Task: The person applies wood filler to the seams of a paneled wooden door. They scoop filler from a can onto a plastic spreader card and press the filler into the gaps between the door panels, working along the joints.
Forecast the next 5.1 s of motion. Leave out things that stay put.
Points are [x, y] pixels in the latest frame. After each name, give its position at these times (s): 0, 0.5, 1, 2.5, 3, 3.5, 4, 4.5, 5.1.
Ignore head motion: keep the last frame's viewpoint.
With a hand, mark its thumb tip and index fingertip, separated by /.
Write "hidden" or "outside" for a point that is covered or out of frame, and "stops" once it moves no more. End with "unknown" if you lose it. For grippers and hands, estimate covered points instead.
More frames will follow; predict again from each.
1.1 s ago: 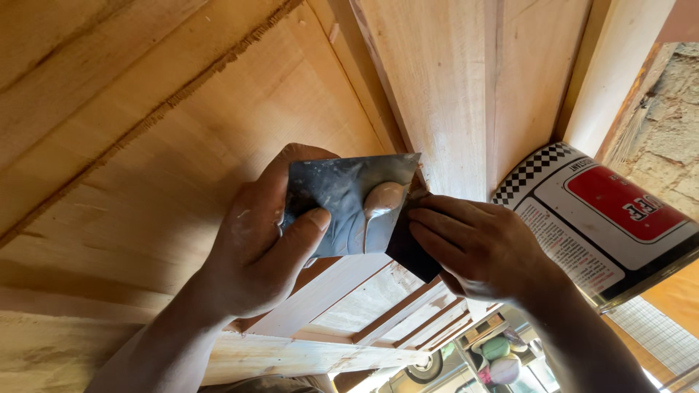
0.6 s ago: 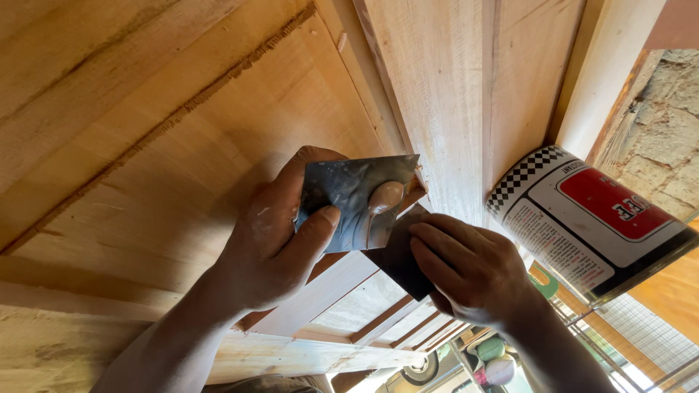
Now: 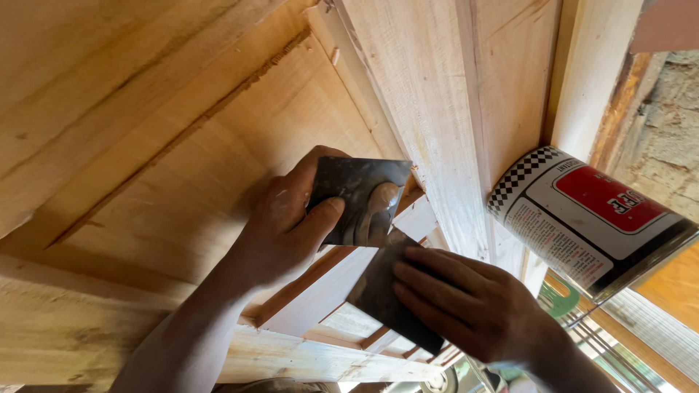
dark spreader card with filler blob: [356, 201] [363, 226] [359, 218] [344, 218] [344, 221] [336, 203] [411, 284] [364, 330] [412, 354]
plain dark spreader card: [402, 290] [415, 308] [422, 280] [416, 235] [413, 247] [439, 275] [454, 352] [386, 312] [443, 358]
left hand: [336, 202]/[347, 174] [342, 223]/[360, 211] [333, 216]/[352, 193] [317, 222]/[334, 194] [318, 225]/[335, 197] [311, 205]/[323, 174] [395, 287]/[402, 262] [361, 335]/[361, 306] [416, 350]/[422, 319]
right hand: [417, 310]/[402, 281] [428, 333]/[415, 301] [428, 291]/[418, 270] [421, 248]/[409, 225] [418, 262]/[399, 234] [443, 287]/[441, 267] [450, 351]/[465, 340] [392, 317]/[389, 305] [448, 360]/[444, 353]

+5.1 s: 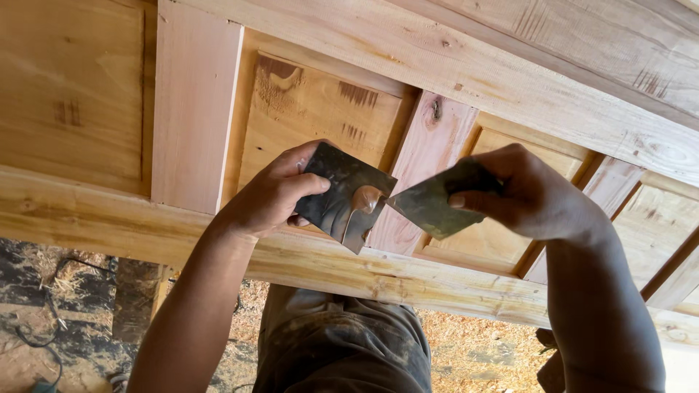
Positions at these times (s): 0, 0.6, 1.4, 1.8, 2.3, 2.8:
dark spreader card with filler blob: [345, 196] [333, 191] [169, 103] [178, 113] [177, 115] [179, 119]
plain dark spreader card: [442, 201] [391, 218] [279, 91] [268, 82] [271, 93] [254, 79]
left hand: [325, 180]/[349, 148] [313, 174]/[335, 153] [149, 116]/[139, 96] [157, 124]/[152, 102] [155, 126]/[151, 103] [158, 130]/[153, 109]
right hand: [451, 201]/[445, 195] [400, 222]/[398, 223] [280, 89]/[281, 93] [267, 76]/[265, 82] [273, 89]/[269, 97] [253, 76]/[249, 80]

